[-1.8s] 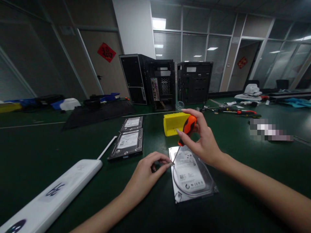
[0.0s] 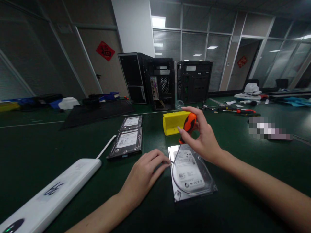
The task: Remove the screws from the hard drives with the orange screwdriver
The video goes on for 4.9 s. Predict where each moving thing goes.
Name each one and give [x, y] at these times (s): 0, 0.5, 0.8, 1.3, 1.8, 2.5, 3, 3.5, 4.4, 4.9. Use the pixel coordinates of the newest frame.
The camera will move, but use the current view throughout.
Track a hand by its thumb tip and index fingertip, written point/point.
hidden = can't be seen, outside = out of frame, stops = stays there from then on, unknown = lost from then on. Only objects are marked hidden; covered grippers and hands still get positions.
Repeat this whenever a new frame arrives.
orange and black screwdriver: [185, 133] [201, 117] [198, 152] [198, 137] [206, 142] [221, 165] [212, 160] [225, 182] [219, 179] [214, 159]
silver hard drive with white label: [190, 171] [190, 171] [190, 171] [191, 173] [203, 150] [209, 173] [203, 183] [204, 184] [201, 178] [196, 159]
left hand: [167, 166]/[171, 166] [171, 171]/[176, 170] [167, 163]/[172, 162] [167, 166]/[172, 164] [166, 164]/[171, 163] [168, 163]/[172, 163] [172, 153]/[175, 154] [173, 155]/[177, 157] [171, 156]/[178, 154] [172, 150]/[177, 145]
right hand: [182, 133]/[183, 110] [198, 116]/[199, 102] [205, 153]/[186, 149] [199, 167]/[170, 171] [209, 165]/[201, 141] [209, 187]/[219, 169] [201, 167]/[198, 147] [236, 232]/[206, 155] [217, 212]/[202, 159] [213, 184]/[199, 145]

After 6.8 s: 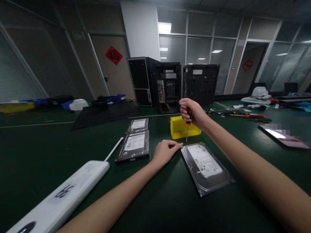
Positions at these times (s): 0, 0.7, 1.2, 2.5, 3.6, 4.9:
orange and black screwdriver: [189, 119] [184, 122] [183, 122] [179, 124] [181, 122] [181, 122]
right hand: [181, 103]/[181, 102] [176, 109]/[174, 105] [174, 110]/[172, 107] [172, 109]/[175, 113] [180, 104]/[174, 107] [180, 103]/[178, 108]

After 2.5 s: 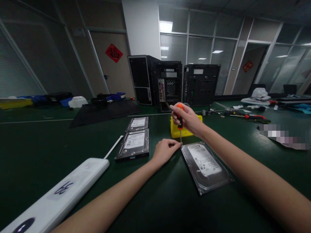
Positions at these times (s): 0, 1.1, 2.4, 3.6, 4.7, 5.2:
right hand: [174, 108]/[176, 112] [181, 103]/[175, 105] [182, 102]/[179, 107] [178, 106]/[179, 108] [180, 105]/[181, 108] [187, 99]/[178, 108]

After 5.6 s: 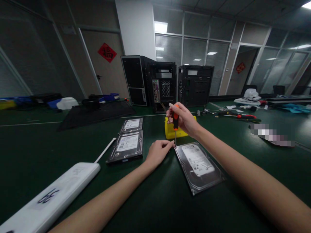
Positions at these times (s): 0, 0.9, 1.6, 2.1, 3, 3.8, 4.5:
right hand: [172, 106]/[173, 111] [175, 105]/[172, 109] [172, 108]/[171, 105] [177, 104]/[173, 109] [177, 103]/[170, 109] [175, 104]/[171, 107] [172, 108]/[173, 110]

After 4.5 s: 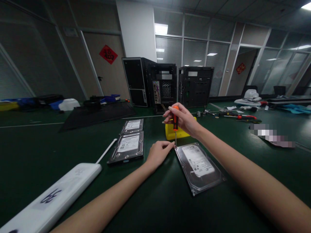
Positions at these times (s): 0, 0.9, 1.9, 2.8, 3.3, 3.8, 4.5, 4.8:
right hand: [172, 109]/[174, 111] [176, 105]/[171, 111] [177, 104]/[173, 112] [172, 109]/[169, 106] [172, 108]/[172, 110] [171, 110]/[169, 111] [172, 107]/[172, 112] [172, 109]/[170, 111]

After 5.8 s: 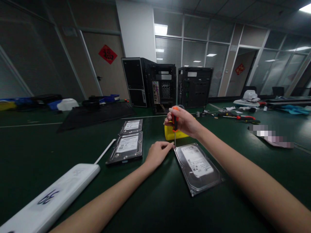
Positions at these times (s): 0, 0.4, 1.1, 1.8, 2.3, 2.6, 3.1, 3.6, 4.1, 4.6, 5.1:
right hand: [173, 111]/[173, 113] [174, 108]/[169, 110] [174, 109]/[173, 113] [172, 108]/[169, 114] [174, 107]/[169, 110] [170, 111]/[169, 112] [175, 107]/[168, 109] [171, 109]/[174, 109] [176, 104]/[173, 109] [173, 106]/[171, 107] [175, 103]/[172, 110]

